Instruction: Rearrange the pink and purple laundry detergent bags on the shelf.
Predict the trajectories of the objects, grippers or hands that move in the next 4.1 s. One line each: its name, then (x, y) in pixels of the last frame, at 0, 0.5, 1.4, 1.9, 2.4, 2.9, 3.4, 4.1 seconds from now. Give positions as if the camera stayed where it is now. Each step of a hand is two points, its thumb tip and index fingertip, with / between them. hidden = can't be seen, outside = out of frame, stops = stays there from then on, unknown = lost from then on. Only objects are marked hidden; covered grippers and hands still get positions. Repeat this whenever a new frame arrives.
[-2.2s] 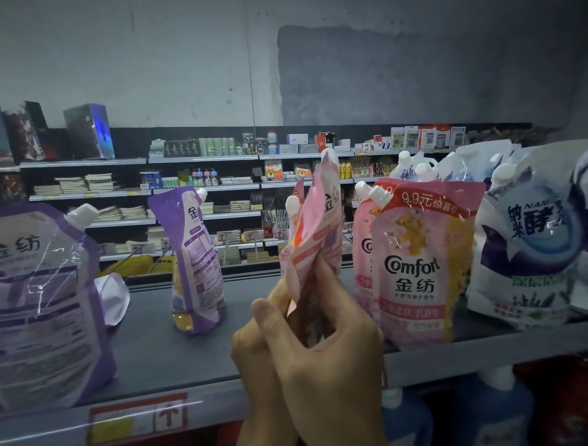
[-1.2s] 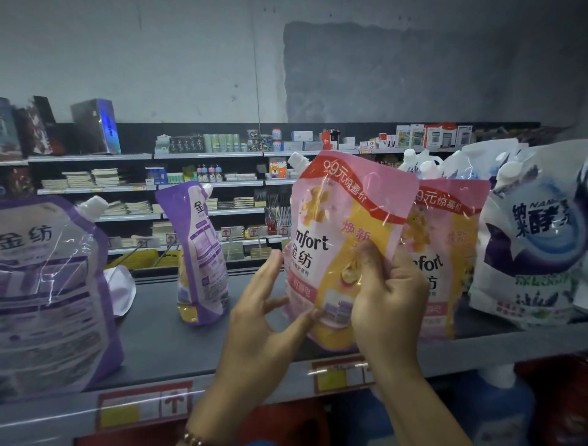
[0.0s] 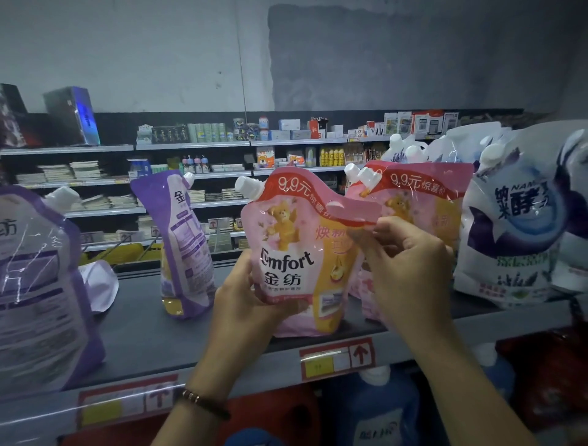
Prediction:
left hand: (308, 308)/(282, 263) (314, 316)/(290, 268) (283, 254)/(286, 264) (242, 202)/(249, 211) (284, 148)/(275, 176) (308, 173)/(279, 186) (284, 186)/(274, 185) (260, 187)/(268, 178)
right hand: (352, 228)/(358, 230) (367, 233)/(374, 230) (371, 226)/(374, 220) (369, 146)/(374, 155) (308, 150)/(307, 146) (300, 174)/(276, 166) (293, 176)/(287, 176) (303, 169)/(301, 171)

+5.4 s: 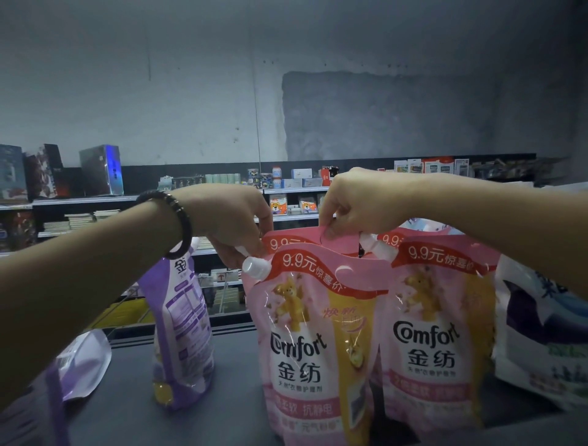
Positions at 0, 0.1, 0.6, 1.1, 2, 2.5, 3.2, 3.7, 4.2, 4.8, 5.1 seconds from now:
pink Comfort spout pouch: (303, 239) (304, 239) (307, 240) (249, 318) stops
purple Comfort spout pouch: (180, 324) (180, 324) (180, 324) (180, 324) (180, 324) (180, 324) (171, 316) (177, 313) (192, 314) (191, 315) (189, 318)
left hand: (268, 253)/(270, 242) (268, 256)/(272, 246) (286, 251)/(272, 253) (273, 231)/(262, 227) (180, 370)/(181, 363) (147, 413)/(140, 357) (129, 325)/(186, 336) (148, 326)/(181, 325) (199, 366)/(149, 319) (188, 380)/(161, 329) (183, 384)/(164, 344)
right hand: (323, 231)/(320, 231) (324, 236)/(321, 236) (322, 235)/(324, 242) (337, 197)/(349, 214) (283, 255)/(298, 295) (148, 405)/(159, 406) (135, 358)/(191, 316) (176, 342)/(183, 332) (204, 337)/(192, 326) (196, 339)/(210, 331) (178, 362)/(206, 335)

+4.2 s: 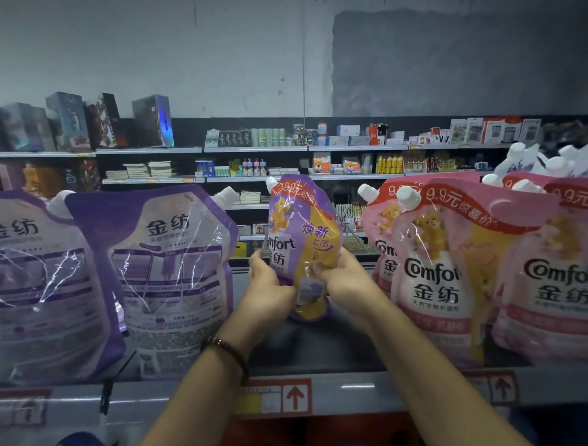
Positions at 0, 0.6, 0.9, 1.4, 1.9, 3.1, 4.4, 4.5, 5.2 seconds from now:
purple Comfort spout pouch: (303, 246) (306, 246) (309, 247) (314, 251) (314, 252) (322, 253) (306, 255) stops
left hand: (325, 286)/(259, 249) (311, 298)/(274, 258) (312, 299)/(282, 269) (294, 307)/(290, 279) (301, 304)/(292, 273) (296, 294)/(290, 262) (214, 354)/(156, 298) (218, 354)/(157, 297) unknown
right hand: (314, 267)/(306, 256) (316, 265)/(325, 260) (308, 281)/(324, 263) (317, 289)/(329, 272) (309, 290)/(328, 271) (311, 310)/(326, 273) (201, 316)/(200, 287) (200, 314)/(198, 283) (212, 321)/(190, 326)

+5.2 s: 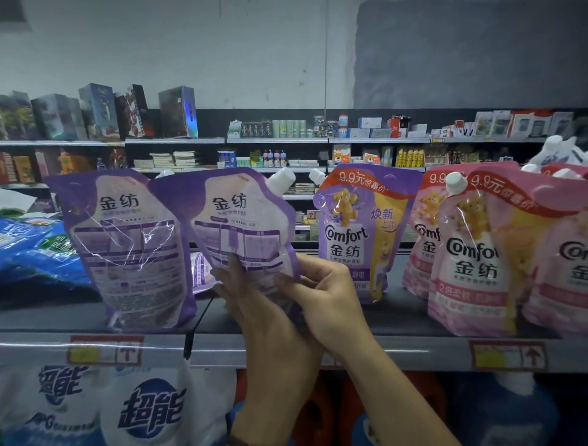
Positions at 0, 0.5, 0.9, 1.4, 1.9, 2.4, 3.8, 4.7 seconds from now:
purple Comfort spout pouch: (239, 241) (266, 235) (277, 231) (313, 228) (354, 230) (376, 247) (372, 250) (378, 253)
right hand: (281, 284)/(263, 287) (283, 284)/(282, 261) (322, 271)/(320, 244) (347, 280)/(356, 228) (361, 287)/(392, 235) (366, 300)/(406, 262) (373, 300)/(417, 262) (244, 282)/(247, 268)

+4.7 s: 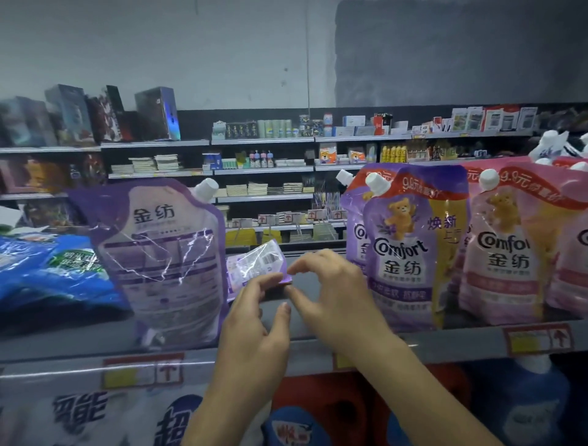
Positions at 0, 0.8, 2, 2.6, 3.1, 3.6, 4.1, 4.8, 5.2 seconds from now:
purple Comfort spout pouch: (253, 269) (253, 269) (254, 264) (269, 245) (275, 226) (296, 232) (294, 233) (299, 233) (299, 233)
left hand: (283, 302)/(284, 277) (289, 294)/(263, 259) (283, 281)/(288, 272) (263, 265)/(264, 255) (263, 243)/(259, 231) (297, 241)/(262, 221) (298, 255)/(275, 235) (303, 257)/(285, 237) (294, 244)/(291, 237)
right hand: (286, 288)/(288, 273) (257, 289)/(239, 268) (282, 257)/(282, 255) (310, 233)/(309, 243) (316, 234)/(311, 240) (316, 239)/(314, 239) (308, 252)/(318, 246) (304, 250)/(319, 237) (289, 266)/(313, 242)

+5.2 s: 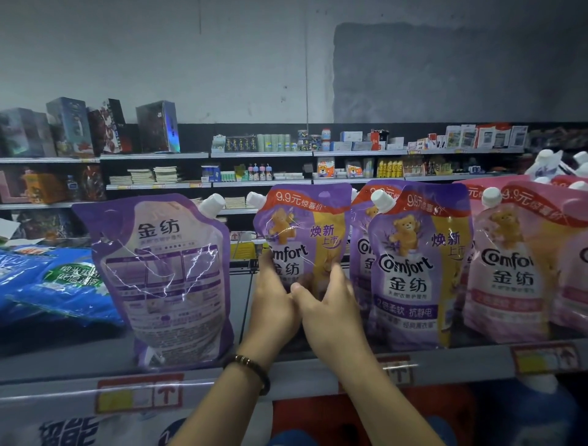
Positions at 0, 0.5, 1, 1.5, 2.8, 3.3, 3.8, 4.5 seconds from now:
purple Comfort spout pouch: (163, 281) (163, 281) (163, 281) (166, 270) (184, 268) (188, 271) (189, 271) (248, 250)
left hand: (299, 259)/(295, 252) (299, 285)/(274, 250) (263, 305)/(267, 267) (208, 313)/(156, 274) (204, 299)/(183, 263) (177, 302)/(166, 282) (187, 302)/(164, 280) (236, 295)/(227, 272)
right hand: (294, 282)/(316, 257) (287, 281)/(295, 265) (262, 283)/(257, 269) (222, 281)/(214, 269) (181, 302)/(191, 269) (216, 278)/(215, 261) (221, 279)/(220, 267) (281, 261)/(283, 257)

